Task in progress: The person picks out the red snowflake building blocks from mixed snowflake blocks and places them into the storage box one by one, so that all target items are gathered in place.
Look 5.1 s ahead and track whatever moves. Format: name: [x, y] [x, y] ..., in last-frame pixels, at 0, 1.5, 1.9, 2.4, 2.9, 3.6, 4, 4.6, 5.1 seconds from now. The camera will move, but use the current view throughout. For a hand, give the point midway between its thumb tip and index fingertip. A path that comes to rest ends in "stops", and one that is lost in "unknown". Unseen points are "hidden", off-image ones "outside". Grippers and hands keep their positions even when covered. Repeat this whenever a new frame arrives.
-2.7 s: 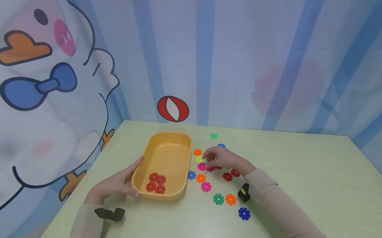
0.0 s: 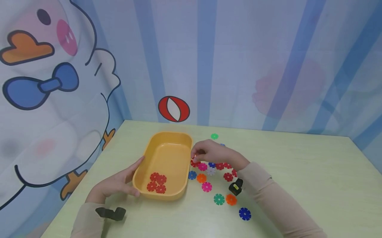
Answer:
red snowflake block: [195, 163] [167, 182] [167, 187] stops
right hand: [192, 158] [165, 175] [164, 179] [166, 182] [165, 178] [190, 161] [210, 166] [221, 173] [222, 174]

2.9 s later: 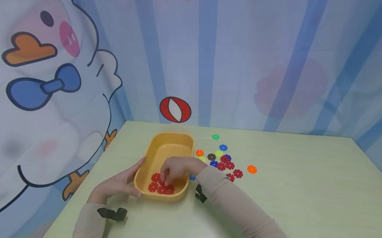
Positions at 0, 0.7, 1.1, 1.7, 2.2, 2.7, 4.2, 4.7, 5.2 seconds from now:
red snowflake block: [230, 177] [230, 177] [230, 177] [230, 177] [229, 177] [229, 176] [193, 161] [173, 164] [166, 171]
right hand: [166, 179] [192, 162] [211, 167] [223, 173] [223, 175] [224, 175] [191, 156] [172, 158] [166, 163]

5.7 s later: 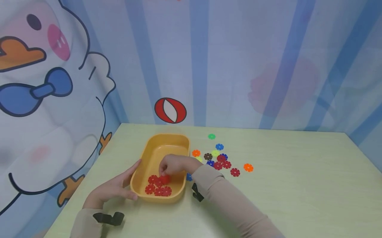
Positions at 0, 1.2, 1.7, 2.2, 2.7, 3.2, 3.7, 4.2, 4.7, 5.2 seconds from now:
red snowflake block: [218, 165] [218, 165] [218, 165] [218, 165] [218, 165] [218, 165] [218, 165] [215, 163] [206, 156] [185, 157]
right hand: [164, 172] [164, 170] [180, 160] [203, 157] [211, 161] [213, 162] [213, 162] [211, 158] [202, 152] [183, 153]

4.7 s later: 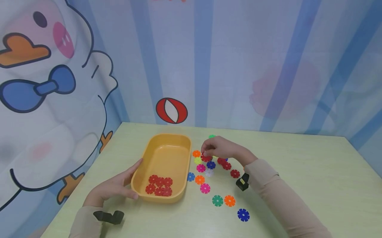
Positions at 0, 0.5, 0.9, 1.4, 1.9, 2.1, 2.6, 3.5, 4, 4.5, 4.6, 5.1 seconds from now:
red snowflake block: [207, 157] [185, 157] [172, 161] [160, 166] [154, 168] [154, 169] [156, 172] stops
right hand: [202, 153] [184, 153] [171, 156] [161, 160] [156, 161] [157, 163] [158, 165] [161, 159] [182, 150] [207, 153] [211, 154] [217, 155]

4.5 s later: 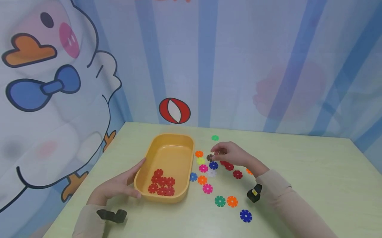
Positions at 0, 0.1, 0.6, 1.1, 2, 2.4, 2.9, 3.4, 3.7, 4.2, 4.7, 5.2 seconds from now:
red snowflake block: [224, 162] [224, 162] [224, 162] [224, 162] [225, 161] [225, 160] [226, 159] [221, 154] [212, 149] [193, 150] [176, 156] [167, 161]
right hand: [210, 153] [213, 154] [220, 155] [220, 156] [221, 159] [221, 158] [222, 156] [218, 149] [210, 145] [191, 146] [176, 152] [168, 155]

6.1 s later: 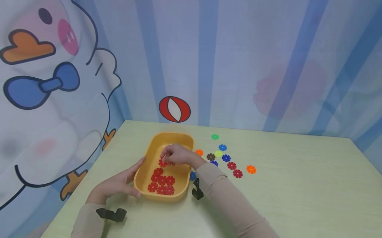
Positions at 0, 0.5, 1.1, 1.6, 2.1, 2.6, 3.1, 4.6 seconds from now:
red snowflake block: [163, 163] [164, 167] [166, 170] stops
right hand: [164, 157] [165, 161] [167, 164] [167, 164] [167, 165] [165, 160] [183, 151] [228, 160]

